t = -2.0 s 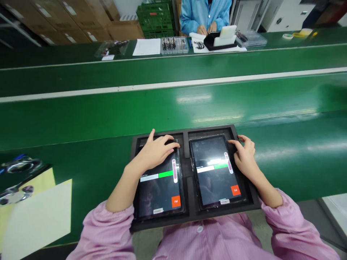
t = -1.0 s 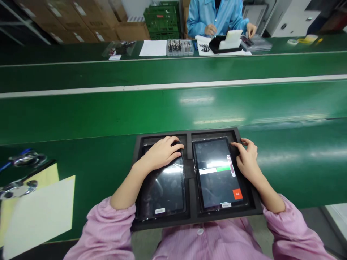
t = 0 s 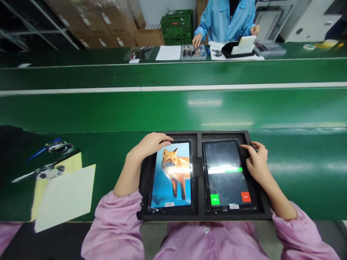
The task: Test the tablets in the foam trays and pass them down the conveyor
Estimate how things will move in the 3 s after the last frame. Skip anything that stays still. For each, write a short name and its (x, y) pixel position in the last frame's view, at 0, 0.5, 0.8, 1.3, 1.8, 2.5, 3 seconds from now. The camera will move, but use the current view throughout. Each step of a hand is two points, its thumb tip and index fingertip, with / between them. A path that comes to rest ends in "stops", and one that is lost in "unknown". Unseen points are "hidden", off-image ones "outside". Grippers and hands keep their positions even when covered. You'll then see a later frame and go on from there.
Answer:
left hand: (171, 142)/(173, 142) (171, 155)/(173, 139) (165, 154)/(171, 139) (178, 152)/(178, 140) (191, 150)/(192, 148) stops
right hand: (249, 158)/(241, 146) (225, 225)/(214, 205) (241, 172)/(230, 165) (245, 148)/(241, 145) (243, 155)/(235, 147) (249, 157)/(241, 147) (247, 156)/(241, 148)

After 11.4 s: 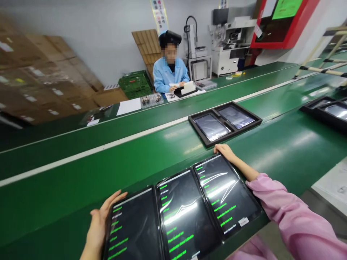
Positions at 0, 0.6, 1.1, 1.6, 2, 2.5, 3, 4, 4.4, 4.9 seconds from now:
left hand: (95, 207)/(121, 192) (94, 209)/(125, 193) outside/(123, 244) (185, 252)/(186, 225) outside/(131, 256) outside/(136, 248) (179, 231)/(178, 222) (154, 250)/(120, 238) (147, 257)/(109, 249) (136, 254)/(128, 236)
right hand: (215, 144)/(216, 152) (216, 144)/(217, 155) (232, 186)/(224, 181) (230, 208)/(221, 193) (234, 198)/(223, 185) (231, 196)/(228, 196) (225, 200)/(219, 192) (230, 194)/(227, 193) (230, 193)/(226, 189) (230, 190)/(226, 186)

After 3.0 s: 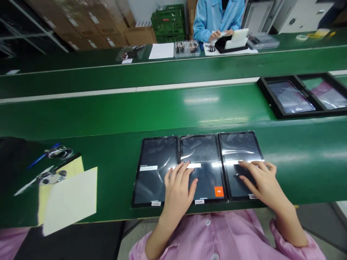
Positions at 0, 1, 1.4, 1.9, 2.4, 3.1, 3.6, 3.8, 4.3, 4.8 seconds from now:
left hand: (194, 178)/(194, 172) (173, 181)/(149, 163) (167, 183)/(141, 166) (159, 178)/(154, 164) (173, 153)/(166, 153) (165, 156)/(161, 161) (165, 145)/(164, 148) (164, 144)/(168, 142) (168, 134)/(169, 133) (178, 129)/(175, 139)
right hand: (242, 173)/(238, 165) (251, 171)/(249, 169) (252, 170)/(249, 165) (253, 168)/(250, 164) (214, 150)/(208, 141) (238, 145)/(239, 144) (230, 144)/(231, 144) (213, 152)/(209, 140) (250, 131)/(244, 138) (258, 122)/(248, 128)

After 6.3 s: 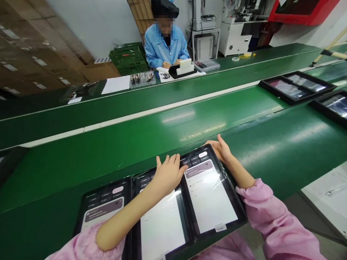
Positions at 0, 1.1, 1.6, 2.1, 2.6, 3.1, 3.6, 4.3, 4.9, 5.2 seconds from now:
left hand: (185, 165)/(182, 157) (116, 184)/(124, 173) outside/(113, 239) (93, 247)/(111, 215) (102, 239)/(112, 217) (132, 185)/(138, 171) (131, 190)/(131, 174) (132, 191)/(129, 174) (130, 188)/(128, 179) (129, 188)/(128, 181)
right hand: (216, 132)/(206, 149) (205, 146)/(204, 148) (187, 252)/(175, 219) (182, 203)/(180, 181) (178, 218)/(175, 197) (204, 190)/(205, 180) (219, 162)/(220, 160) (218, 160)/(222, 162) (218, 161)/(219, 158) (218, 161)/(219, 158)

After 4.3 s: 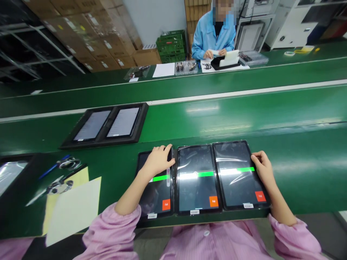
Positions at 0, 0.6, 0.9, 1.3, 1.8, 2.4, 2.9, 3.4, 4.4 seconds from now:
left hand: (173, 158)/(171, 145) (172, 155)/(170, 149) (171, 155)/(169, 150) (183, 146)/(185, 142) (204, 157)/(210, 156) (204, 157)/(211, 154) (186, 151)/(189, 141) (118, 147)/(123, 153) (130, 172)/(130, 154)

